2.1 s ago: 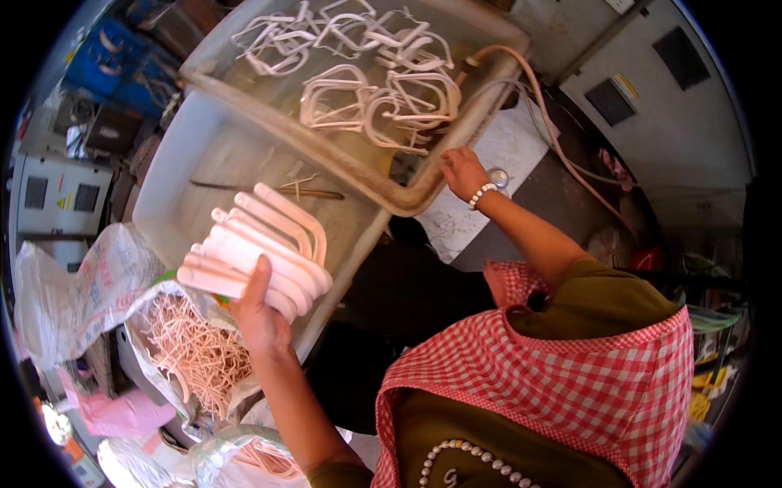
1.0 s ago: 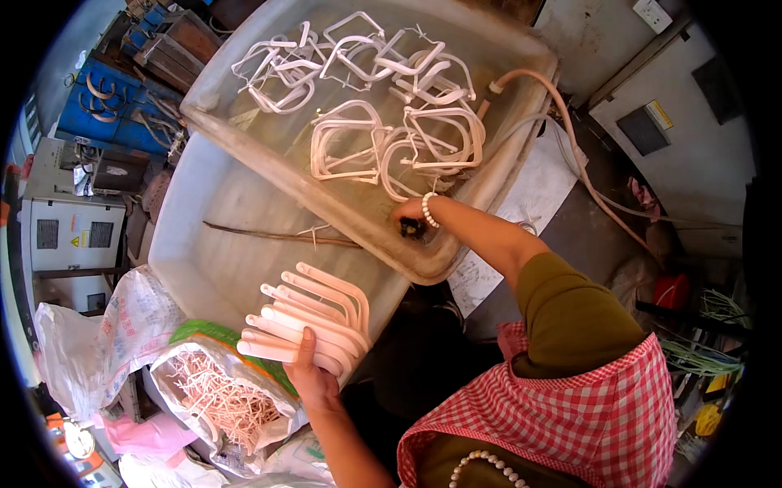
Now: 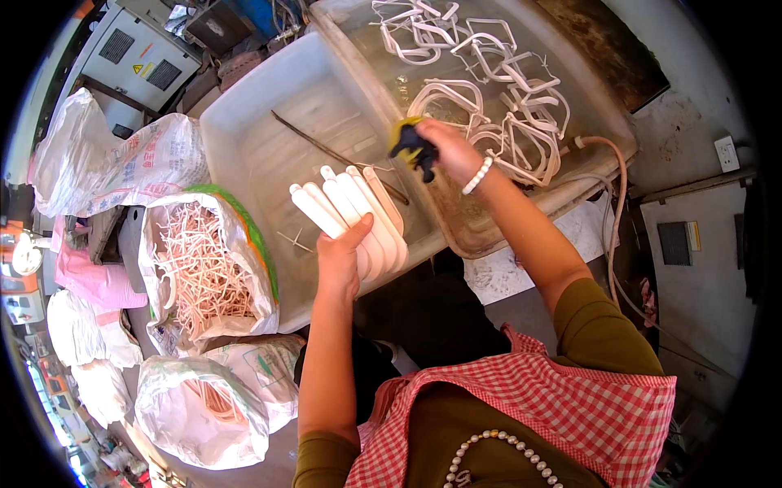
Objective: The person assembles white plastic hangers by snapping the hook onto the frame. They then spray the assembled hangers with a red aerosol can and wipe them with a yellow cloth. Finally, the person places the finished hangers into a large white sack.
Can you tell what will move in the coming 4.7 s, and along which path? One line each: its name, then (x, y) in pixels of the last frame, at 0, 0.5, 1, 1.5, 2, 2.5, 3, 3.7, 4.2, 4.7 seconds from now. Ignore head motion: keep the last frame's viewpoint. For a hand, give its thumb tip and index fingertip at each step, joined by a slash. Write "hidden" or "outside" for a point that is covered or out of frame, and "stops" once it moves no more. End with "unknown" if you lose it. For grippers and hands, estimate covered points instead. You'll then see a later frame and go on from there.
bunch of pale pink-white curved plastic pieces: (354, 220) (351, 231) (350, 235) (345, 238) (345, 236) (345, 236) (347, 234) (351, 240) (369, 248) (377, 256)
yellow and black cloth: (413, 145) (349, 157) (337, 180) (345, 184) (356, 180) (346, 178) (345, 182) (353, 189) (325, 190) (324, 196)
left hand: (369, 216)/(357, 201) (365, 219)/(357, 208) (365, 222)/(356, 209) (361, 228)/(354, 215) (357, 225)/(349, 211) (354, 223)/(348, 210) (361, 228)/(353, 212) (368, 233)/(362, 216) (385, 237)/(382, 222) (386, 248)/(381, 226)
right hand: (416, 130)/(406, 136) (342, 159)/(350, 152) (331, 198)/(337, 184) (345, 202)/(352, 193) (359, 172)/(351, 178) (345, 181)/(350, 177) (350, 191)/(352, 184) (356, 195)/(351, 183) (331, 197)/(320, 177) (331, 203)/(326, 186)

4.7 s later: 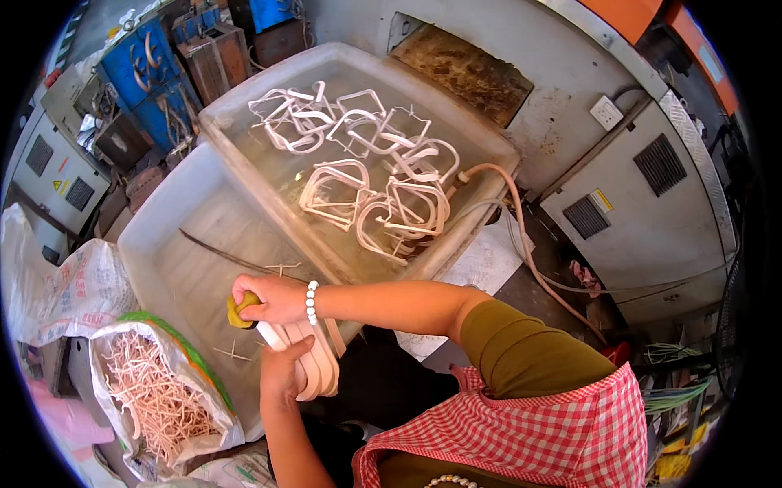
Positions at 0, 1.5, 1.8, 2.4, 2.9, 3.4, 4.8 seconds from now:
bunch of pale pink-white curved plastic pieces: (305, 350) (308, 335) (297, 333) (284, 335) (273, 340) (246, 349) (250, 418)
yellow and black cloth: (242, 309) (255, 281) (272, 273) (274, 287) (373, 264) (393, 286) hidden
left hand: (310, 340)/(300, 322) (318, 333)/(312, 319) (308, 331)/(303, 315) (294, 328)/(288, 316) (277, 336)/(269, 321) (261, 352)/(248, 334) (243, 472)/(258, 425)
right hand: (249, 314)/(241, 299) (260, 271)/(260, 267) (279, 263)/(274, 266) (276, 286)/(275, 282) (375, 264)/(376, 260) (396, 300)/(400, 290) (270, 377)/(258, 383)

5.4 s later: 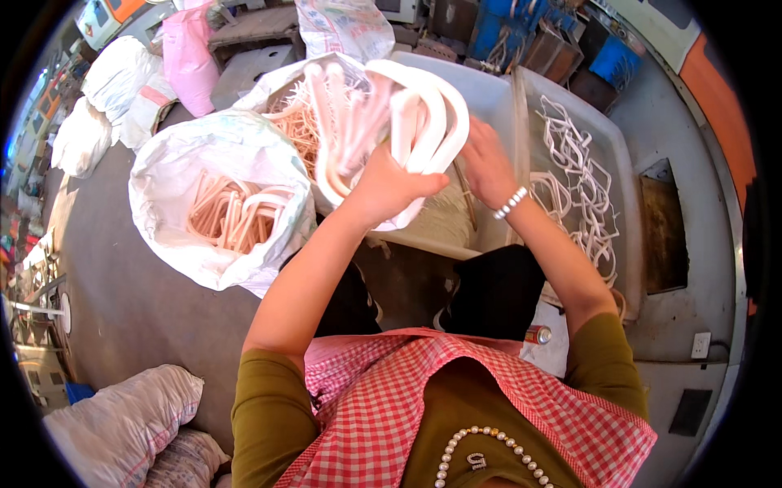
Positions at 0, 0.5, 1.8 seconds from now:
bunch of pale pink-white curved plastic pieces: (385, 134) (234, 162) (213, 188)
left hand: (437, 176)/(432, 142) (273, 171)/(272, 156) (239, 204)/(237, 188)
right hand: (467, 161)/(454, 137) (506, 181)/(498, 159) (312, 178)/(314, 160)

